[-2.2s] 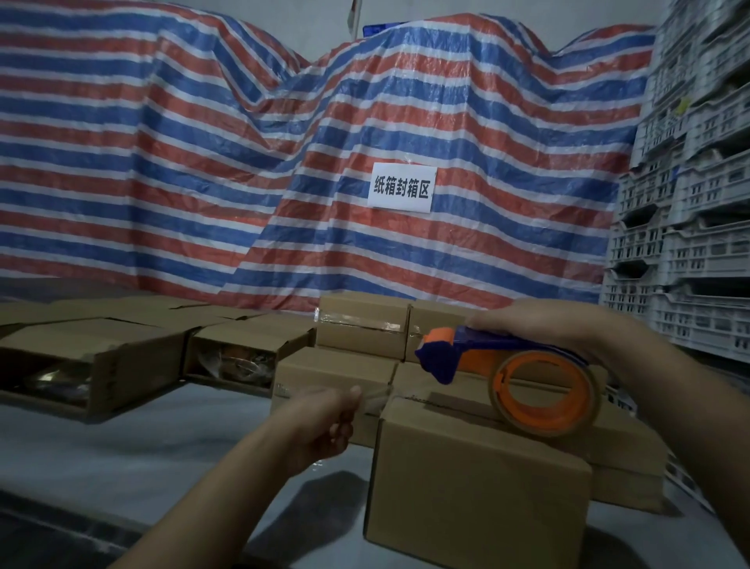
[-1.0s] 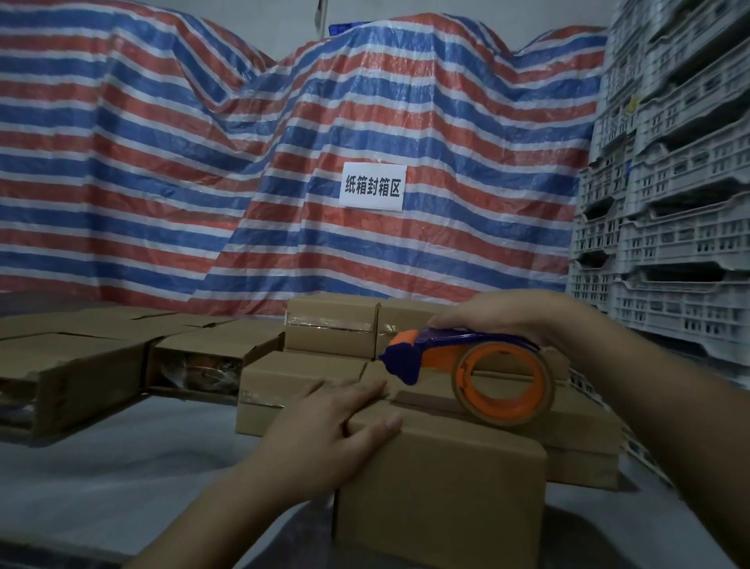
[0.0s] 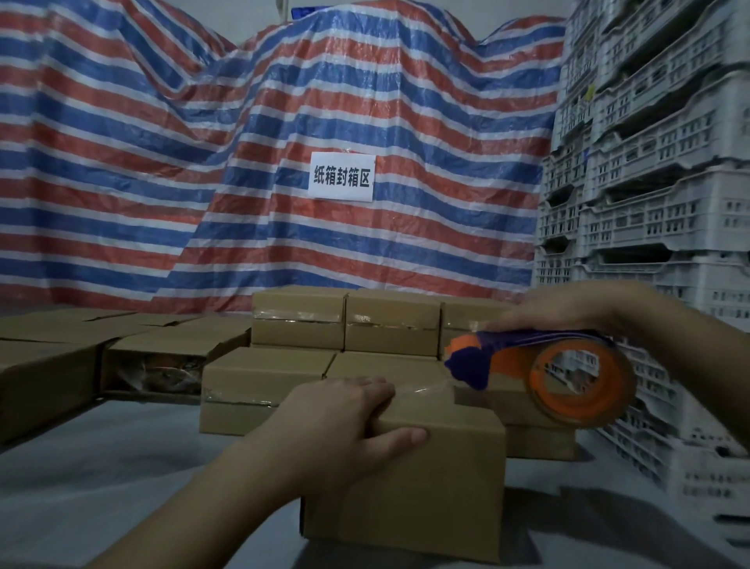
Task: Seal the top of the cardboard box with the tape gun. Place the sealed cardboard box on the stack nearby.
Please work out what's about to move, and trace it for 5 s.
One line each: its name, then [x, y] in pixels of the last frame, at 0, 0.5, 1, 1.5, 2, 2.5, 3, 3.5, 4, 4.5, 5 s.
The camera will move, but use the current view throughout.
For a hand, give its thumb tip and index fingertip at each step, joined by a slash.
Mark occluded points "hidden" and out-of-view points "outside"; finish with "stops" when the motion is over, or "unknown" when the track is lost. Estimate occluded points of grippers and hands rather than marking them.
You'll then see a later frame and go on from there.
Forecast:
orange and blue tape gun: [543, 372] [581, 407] [658, 386] [545, 446] [552, 470] [596, 486] stops
brown cardboard box: [404, 475] [397, 477] [394, 475] [392, 472] [392, 472] [391, 472] [398, 479] [393, 474] [342, 363] [284, 314] [267, 328]
left hand: [426, 433]/[398, 397] [471, 441]/[434, 361] [506, 444]/[470, 398] [504, 444]/[482, 388] [503, 443]/[483, 387] [501, 458]/[456, 401] [427, 376]/[416, 317] [320, 450]/[319, 403] [268, 315]/[275, 314] [246, 283]/[240, 291] [231, 280]/[228, 305]
right hand: [469, 323]/[503, 350] [498, 345]/[539, 387] [524, 346]/[572, 374] [508, 412]/[564, 434] [516, 408]/[555, 448] [475, 348]/[449, 334] [500, 378]/[461, 379] [445, 473]/[458, 400] [414, 345]/[409, 338] [352, 283]/[346, 312] [321, 304]/[325, 317]

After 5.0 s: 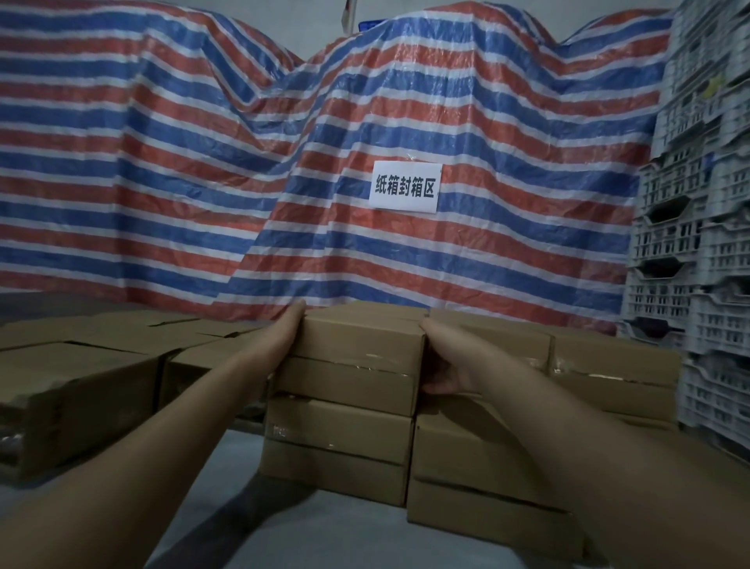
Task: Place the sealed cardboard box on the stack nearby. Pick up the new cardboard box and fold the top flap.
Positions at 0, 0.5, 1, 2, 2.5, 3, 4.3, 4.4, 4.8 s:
brown cardboard box: [352, 360] [337, 355] stops
brown cardboard box: [68, 401] [68, 401] [68, 401] [10, 384] [141, 405] [465, 466] [540, 528] stops
left hand: [306, 296]/[296, 322] [241, 290]/[264, 319] [11, 319]/[37, 402] outside [31, 293]/[74, 296] [383, 329]/[404, 340] [423, 402]/[434, 385] [425, 417]/[437, 402] [460, 439]/[493, 454]
right hand: [404, 329]/[406, 344] [452, 285]/[442, 312] [186, 311]/[193, 343] [60, 360]/[59, 370] [229, 302]/[244, 306] [522, 349]/[517, 359] [592, 435]/[559, 408] [591, 434]/[558, 408] [589, 426]/[561, 410]

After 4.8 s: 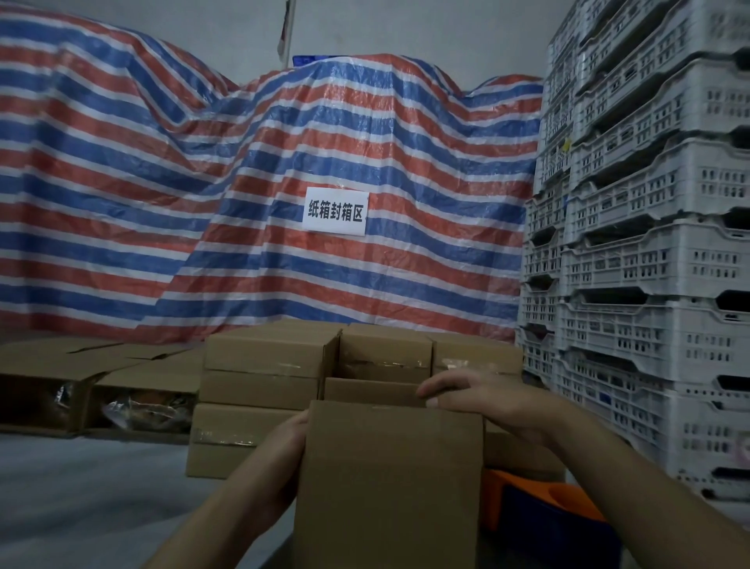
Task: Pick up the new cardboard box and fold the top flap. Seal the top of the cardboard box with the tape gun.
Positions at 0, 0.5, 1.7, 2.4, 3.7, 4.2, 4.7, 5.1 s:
orange and blue tape gun: [548, 516] [548, 516] [548, 516] [548, 516] [548, 516] [548, 528] [531, 380] [428, 385]
brown cardboard box: [389, 475] [389, 474] [389, 485] [389, 495] [391, 512] [398, 517] [390, 508] [390, 508]
left hand: [338, 416]/[361, 425] [343, 411]/[360, 400] [327, 399]/[362, 419] [329, 425]/[332, 407] [438, 455]/[423, 418] [441, 464]/[428, 418] [388, 371]/[397, 401] [336, 346]/[371, 394]
right hand: [421, 399]/[410, 391] [462, 407]/[459, 387] [476, 410]/[438, 419] [447, 432]/[445, 435] [456, 418]/[435, 419] [510, 496]/[548, 517] [521, 318]/[516, 370] [410, 319]/[416, 356]

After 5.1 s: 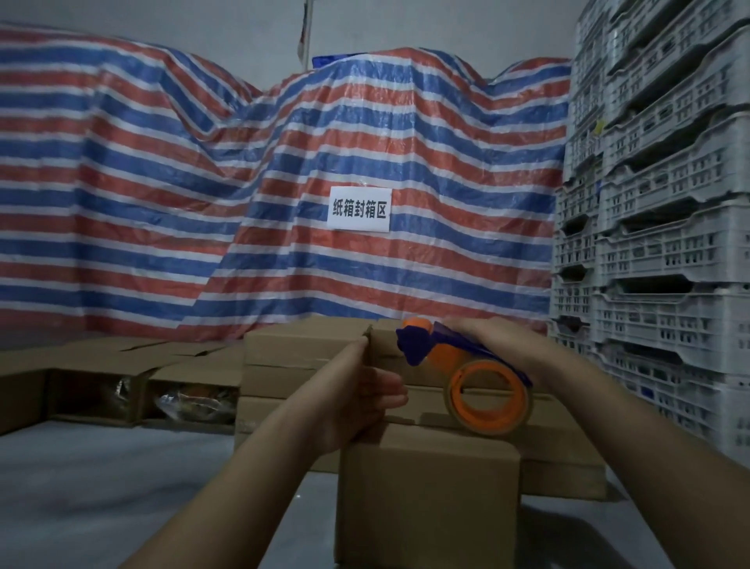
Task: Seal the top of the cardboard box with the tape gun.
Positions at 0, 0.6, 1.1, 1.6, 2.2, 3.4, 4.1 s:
orange and blue tape gun: [466, 373] [451, 373] [444, 378] [442, 392] [429, 400] [521, 406] [570, 405]
left hand: [369, 340]/[405, 386] [400, 345]/[413, 372] [353, 385]/[364, 383] [341, 388]/[340, 406] [356, 428]/[361, 447] [397, 432]/[387, 409] [465, 458]/[432, 432]
right hand: [440, 312]/[447, 349] [426, 310]/[431, 346] [422, 320]/[432, 353] [410, 341]/[435, 365] [406, 354]/[420, 375] [468, 358]/[509, 385] [503, 357]/[545, 388]

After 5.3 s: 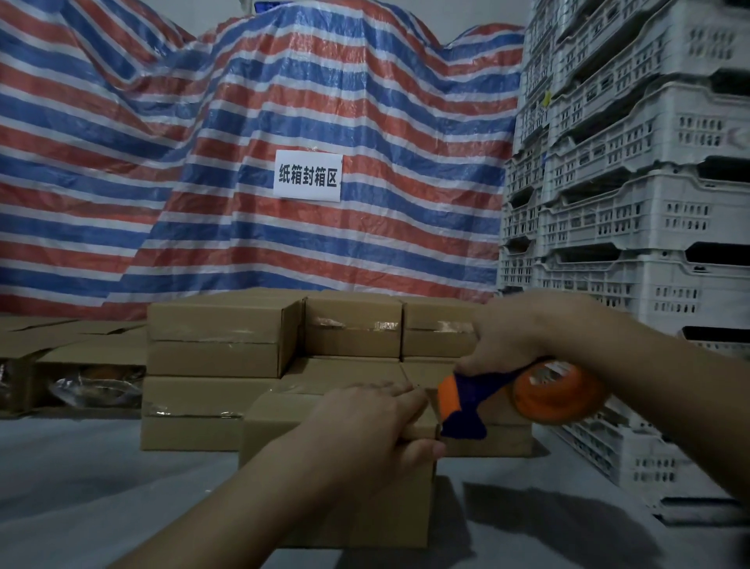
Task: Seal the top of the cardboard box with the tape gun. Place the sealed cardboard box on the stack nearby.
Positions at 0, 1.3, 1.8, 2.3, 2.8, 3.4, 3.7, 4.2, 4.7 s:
orange and blue tape gun: [521, 393] [483, 466] stops
brown cardboard box: [340, 472] [339, 471] [332, 475] [332, 472] [373, 315] [346, 337] [346, 335] [347, 322] [347, 322]
left hand: [446, 444]/[429, 398] [445, 449]/[426, 388] [341, 393]/[332, 327] [279, 445]/[269, 399] [341, 295]/[308, 254] [333, 316]/[318, 295] [329, 314]/[310, 286] [207, 302]/[204, 332] [19, 337]/[10, 371]
right hand: [450, 366]/[488, 357] [419, 335]/[401, 330] [426, 368]/[424, 354] [387, 457]/[413, 390] [428, 284]/[427, 304] [396, 302]/[387, 327] [397, 298]/[392, 329] [328, 275]/[324, 277] [41, 324]/[48, 347]

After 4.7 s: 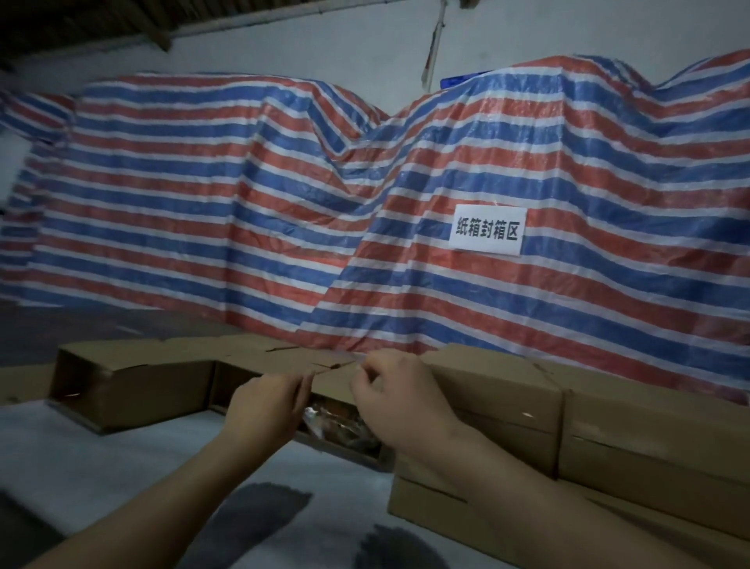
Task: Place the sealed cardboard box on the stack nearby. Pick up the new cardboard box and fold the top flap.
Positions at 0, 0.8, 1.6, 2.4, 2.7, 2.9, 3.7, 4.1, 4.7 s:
brown cardboard box: [131, 381] [98, 375] [210, 371] outside outside outside outside outside outside
left hand: [314, 372]/[303, 402] [80, 399]/[55, 398] [160, 300]/[153, 311] [634, 419]/[650, 443] [641, 449]/[683, 498] [646, 458]/[697, 508] [649, 530]/[668, 548] [604, 464]/[669, 527] [644, 496]/[645, 510]
right hand: [351, 370]/[359, 395] [94, 389]/[114, 374] [272, 294]/[273, 307] outside outside outside outside outside outside

